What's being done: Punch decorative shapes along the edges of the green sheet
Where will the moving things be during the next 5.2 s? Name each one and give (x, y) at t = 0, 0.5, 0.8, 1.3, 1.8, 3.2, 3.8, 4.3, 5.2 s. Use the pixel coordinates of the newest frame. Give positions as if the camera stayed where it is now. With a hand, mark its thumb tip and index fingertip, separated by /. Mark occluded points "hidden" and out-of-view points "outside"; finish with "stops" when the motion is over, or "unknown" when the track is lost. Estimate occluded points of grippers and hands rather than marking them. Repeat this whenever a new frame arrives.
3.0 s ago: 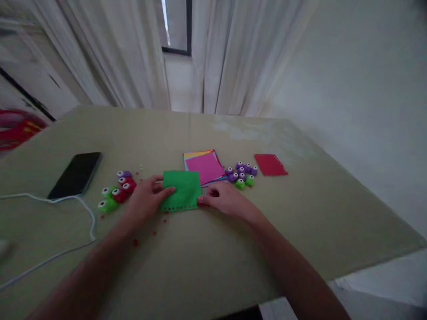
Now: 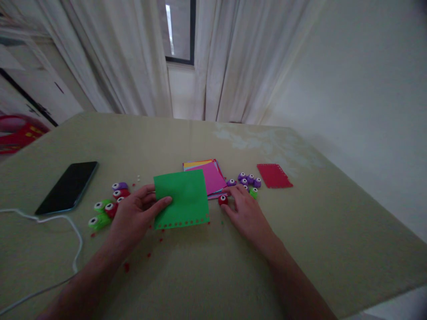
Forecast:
green paper sheet: (181, 199) (183, 201) (184, 202) (191, 208) (201, 191) (187, 209) (184, 213) (181, 211) (180, 202)
red craft punch: (122, 201) (122, 201) (122, 201) (122, 201) hidden (188, 216) (213, 209) (216, 206) (212, 205)
left hand: (175, 196)/(168, 188) (174, 201)/(168, 189) (175, 201)/(170, 188) (180, 204)/(178, 195) (136, 194)/(135, 193) (186, 222)/(191, 208) (175, 205)/(168, 189) (173, 203)/(166, 201) (174, 197)/(171, 189)
right hand: (223, 202)/(221, 195) (212, 206)/(210, 210) (210, 212)/(214, 218) (210, 206)/(215, 212) (221, 194)/(221, 200) (201, 209)/(206, 202) (217, 203)/(209, 201) (212, 206)/(214, 198) (212, 204)/(211, 199)

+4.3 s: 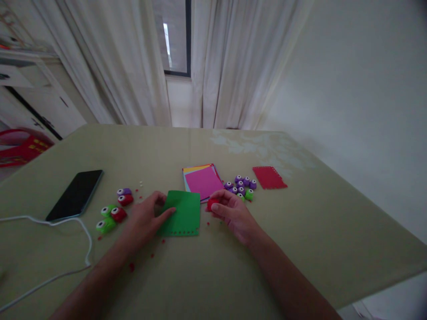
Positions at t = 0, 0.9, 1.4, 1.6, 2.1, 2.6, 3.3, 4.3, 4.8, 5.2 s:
green paper sheet: (181, 213) (180, 203) (180, 204) (181, 204) (182, 206) (181, 208) stops
red craft punch: (213, 205) (210, 206) (209, 206) (209, 207) (206, 213) (198, 218) (200, 218) stops
left hand: (174, 207)/(167, 205) (175, 199)/(172, 193) (175, 199)/(172, 194) (175, 199)/(172, 194) (178, 200)/(175, 194) (178, 202)/(175, 200) (175, 209)/(170, 200) stops
right hand: (209, 205)/(212, 199) (209, 204)/(209, 200) (208, 205)/(208, 201) (207, 207)/(209, 201) (203, 212)/(207, 205) (197, 214)/(200, 214) (198, 217)/(197, 216) (202, 210)/(206, 214) (200, 211)/(207, 212) (198, 216)/(205, 214)

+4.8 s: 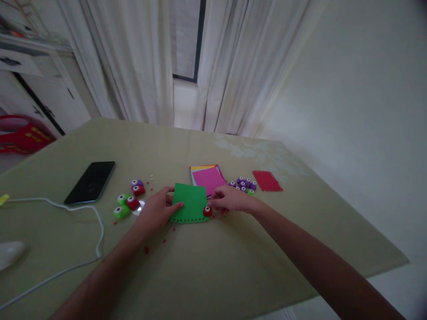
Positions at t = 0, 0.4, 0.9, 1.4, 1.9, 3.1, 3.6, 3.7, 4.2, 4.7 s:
right hand: (207, 205)/(213, 206) (205, 210)/(211, 208) (206, 209)/(215, 212) (207, 209)/(214, 212) (207, 211)/(215, 212) (209, 212)/(217, 208) (207, 214)/(209, 208) (207, 215)/(207, 209) (208, 211)/(217, 209) (208, 209)/(205, 206)

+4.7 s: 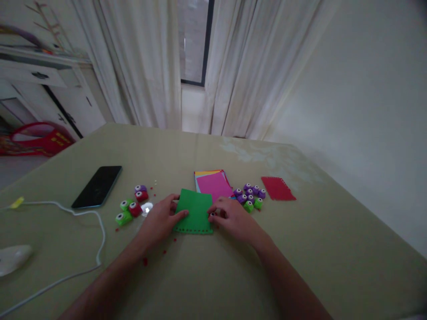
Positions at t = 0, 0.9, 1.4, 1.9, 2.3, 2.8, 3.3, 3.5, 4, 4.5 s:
green paper sheet: (195, 212) (202, 206) (209, 205) (208, 205) (208, 206) (203, 216) (203, 216) (200, 219) (197, 222) (196, 202)
red craft punch: (141, 196) (141, 196) (141, 196) (159, 199) (171, 199) (202, 222) (213, 211) (215, 207) (214, 206) (221, 202)
left hand: (188, 209)/(184, 199) (192, 206)/(187, 198) (156, 191)/(148, 185) (159, 197)/(158, 195) (174, 203)/(175, 198) (201, 222)/(207, 217) (194, 212)/(191, 205) (189, 212)/(183, 198) (189, 212)/(183, 210) (187, 197)/(185, 197)
right hand: (210, 218)/(208, 215) (228, 197)/(224, 203) (217, 203)/(217, 206) unknown

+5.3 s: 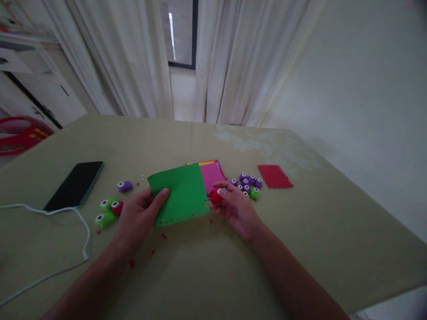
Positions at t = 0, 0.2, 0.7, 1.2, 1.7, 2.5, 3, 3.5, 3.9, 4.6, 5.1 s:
green paper sheet: (179, 195) (180, 195) (185, 200) (187, 211) (185, 210) stops
red craft punch: (216, 196) (215, 196) (212, 198) (206, 214) (204, 209) (203, 213) stops
left hand: (172, 190)/(173, 192) (174, 191)/(174, 191) (177, 195)/(177, 196) (184, 202)/(184, 204) (182, 201)/(180, 200) (178, 201)/(177, 198) stops
right hand: (218, 191)/(215, 187) (216, 193)/(215, 190) (212, 198)/(209, 192) (202, 216)/(203, 204) (202, 208)/(203, 202) (202, 212)/(203, 210) (203, 214)/(204, 212) (202, 216)/(202, 213) (202, 217)/(201, 213) (206, 208)/(206, 205) (199, 213)/(203, 211)

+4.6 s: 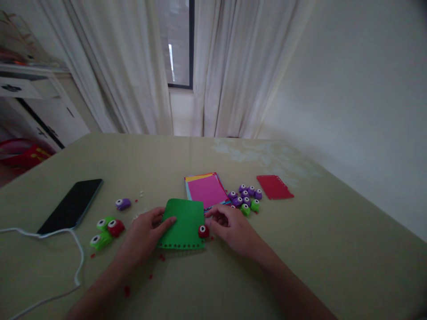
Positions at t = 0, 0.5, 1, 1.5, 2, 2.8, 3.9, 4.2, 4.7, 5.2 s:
right hand: (206, 223)/(205, 220) (199, 229)/(203, 227) (200, 228)/(203, 227) (200, 228)/(203, 227) (202, 229)/(205, 228) (200, 228)/(205, 224) (199, 228)/(204, 226) (199, 229)/(205, 226) (198, 229)/(204, 228) (203, 235)/(202, 224)

